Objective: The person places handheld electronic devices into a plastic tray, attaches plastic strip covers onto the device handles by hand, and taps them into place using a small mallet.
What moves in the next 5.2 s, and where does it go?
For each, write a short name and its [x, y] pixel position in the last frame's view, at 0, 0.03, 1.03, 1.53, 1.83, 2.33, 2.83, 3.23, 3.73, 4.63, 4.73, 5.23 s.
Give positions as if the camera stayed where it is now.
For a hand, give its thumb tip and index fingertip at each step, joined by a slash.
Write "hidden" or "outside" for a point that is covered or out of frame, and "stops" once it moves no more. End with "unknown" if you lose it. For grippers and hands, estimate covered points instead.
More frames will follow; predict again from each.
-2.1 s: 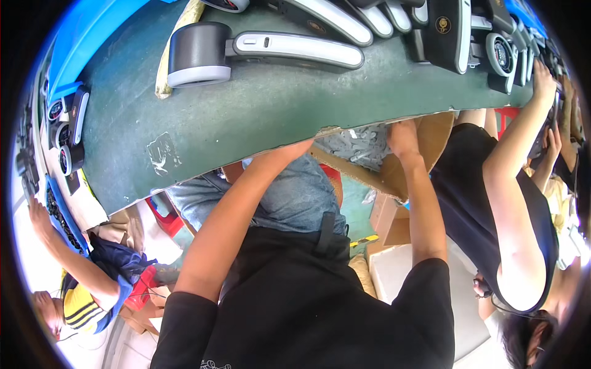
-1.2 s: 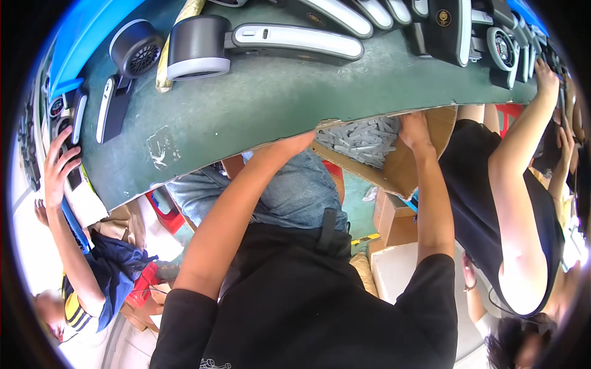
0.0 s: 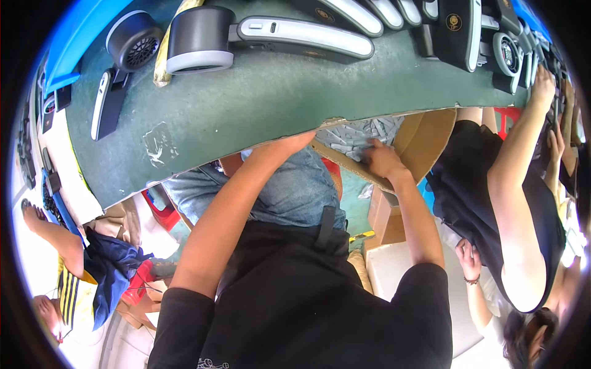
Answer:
right hand: [373, 161]/[364, 149] [374, 162]/[365, 151] [382, 137]/[380, 136] [374, 138]/[388, 144] [381, 136]/[390, 146] [369, 135]/[369, 139] [383, 80]/[366, 87] [400, 88]/[395, 91] [393, 124]/[397, 127] [334, 141]/[321, 132] [331, 139]/[317, 130] [398, 132]/[388, 124]

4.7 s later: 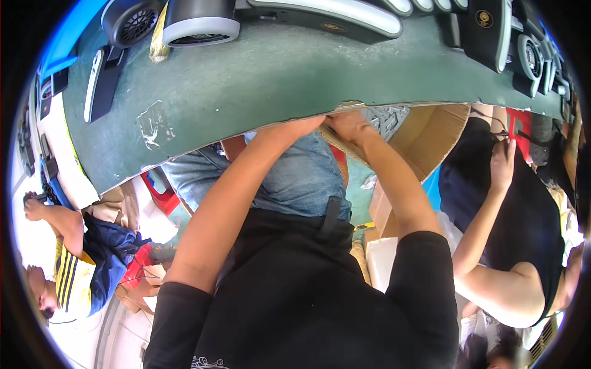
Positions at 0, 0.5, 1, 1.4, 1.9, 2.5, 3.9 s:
right hand: [338, 127]/[323, 117] [407, 124]/[397, 116] [408, 131]/[405, 120] [385, 151]/[379, 139] [383, 143]/[378, 129] [384, 120]/[381, 106] [392, 131]/[394, 121]

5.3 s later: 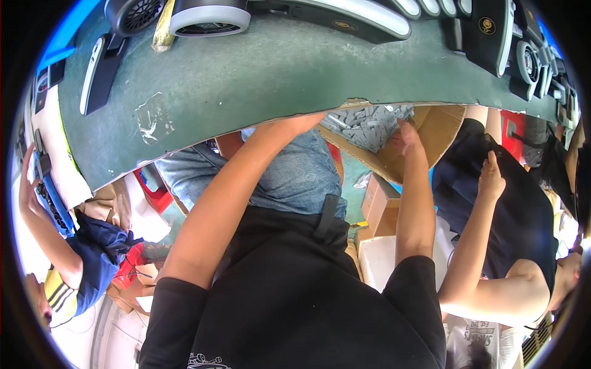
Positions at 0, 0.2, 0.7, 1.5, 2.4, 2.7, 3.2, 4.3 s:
cardboard box of gray plastic strips: [390, 138] [392, 136] [393, 123] [387, 119] [392, 132] [395, 142] [391, 137] [390, 132]
left hand: [317, 94]/[313, 90] [315, 92]/[313, 87] [318, 98]/[318, 92] [306, 101]/[303, 75] [318, 101]/[317, 92] [322, 98]/[317, 94] [327, 95]/[323, 92] [328, 94]/[321, 86]
right hand: [394, 116]/[393, 123] [378, 104]/[373, 114] [350, 152]/[356, 135] [358, 151]/[354, 142] [340, 72]/[341, 51] [351, 107]/[355, 86] [379, 155]/[381, 139] [368, 129]/[370, 106]

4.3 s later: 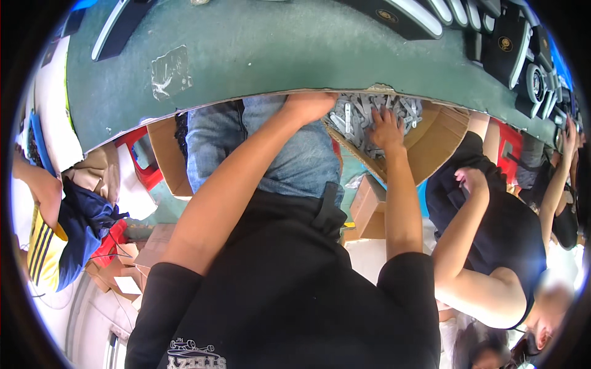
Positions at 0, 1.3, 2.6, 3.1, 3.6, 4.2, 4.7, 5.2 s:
cardboard box of gray plastic strips: [393, 133] [394, 131] [394, 133] [394, 132] [402, 137] [388, 133] [391, 133] [381, 133]
right hand: [369, 130]/[374, 108] [366, 157]/[371, 149] [381, 141]/[383, 126] [379, 148]/[383, 134] [332, 115]/[323, 103] [385, 137]/[392, 124] [386, 142]/[392, 129] [404, 140]/[400, 120]

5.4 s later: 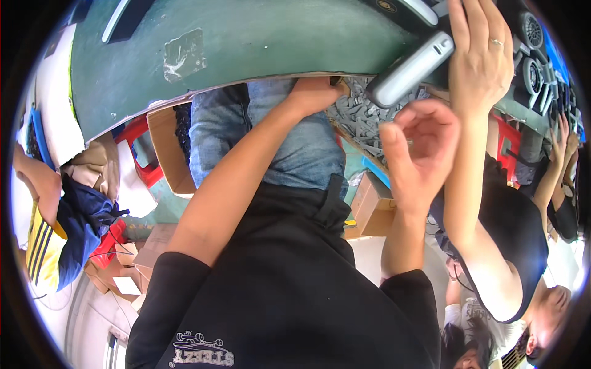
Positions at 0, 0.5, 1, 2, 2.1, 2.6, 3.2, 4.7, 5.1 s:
cardboard box of gray plastic strips: [379, 127] [393, 124] [397, 126] stops
black and silver handheld device: [428, 55] [428, 43] [432, 19] stops
left hand: [346, 90]/[341, 72] [346, 90]/[346, 69] [346, 91]/[348, 70] [348, 87]/[345, 73] [347, 88]/[341, 75] [347, 88]/[343, 73] [343, 91]/[337, 85] [342, 89]/[337, 78] [344, 90]/[337, 80]
right hand: [377, 122]/[417, 104] [420, 37]/[480, 7] [417, 33]/[462, 13] [462, 83]/[467, 64] [441, 115]/[434, 110] [399, 91]/[405, 81] [361, 114]/[370, 94] [367, 143]/[370, 126] [366, 147]/[370, 131]

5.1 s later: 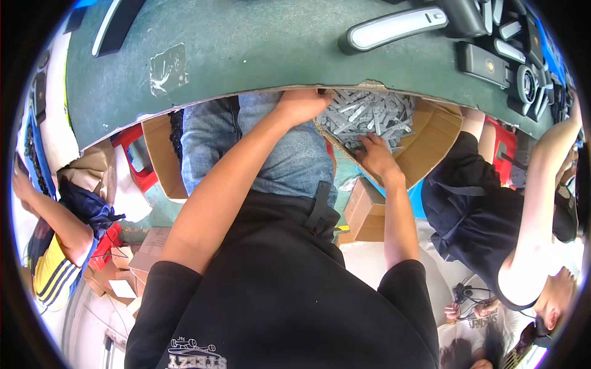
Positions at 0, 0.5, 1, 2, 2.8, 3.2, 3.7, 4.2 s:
right hand: [357, 153]/[361, 137] [357, 154]/[361, 139] [357, 154]/[360, 139] [348, 133]/[358, 112] [358, 154]/[360, 136] [375, 155]/[376, 141] [386, 172]/[379, 169] [379, 176]/[372, 171]

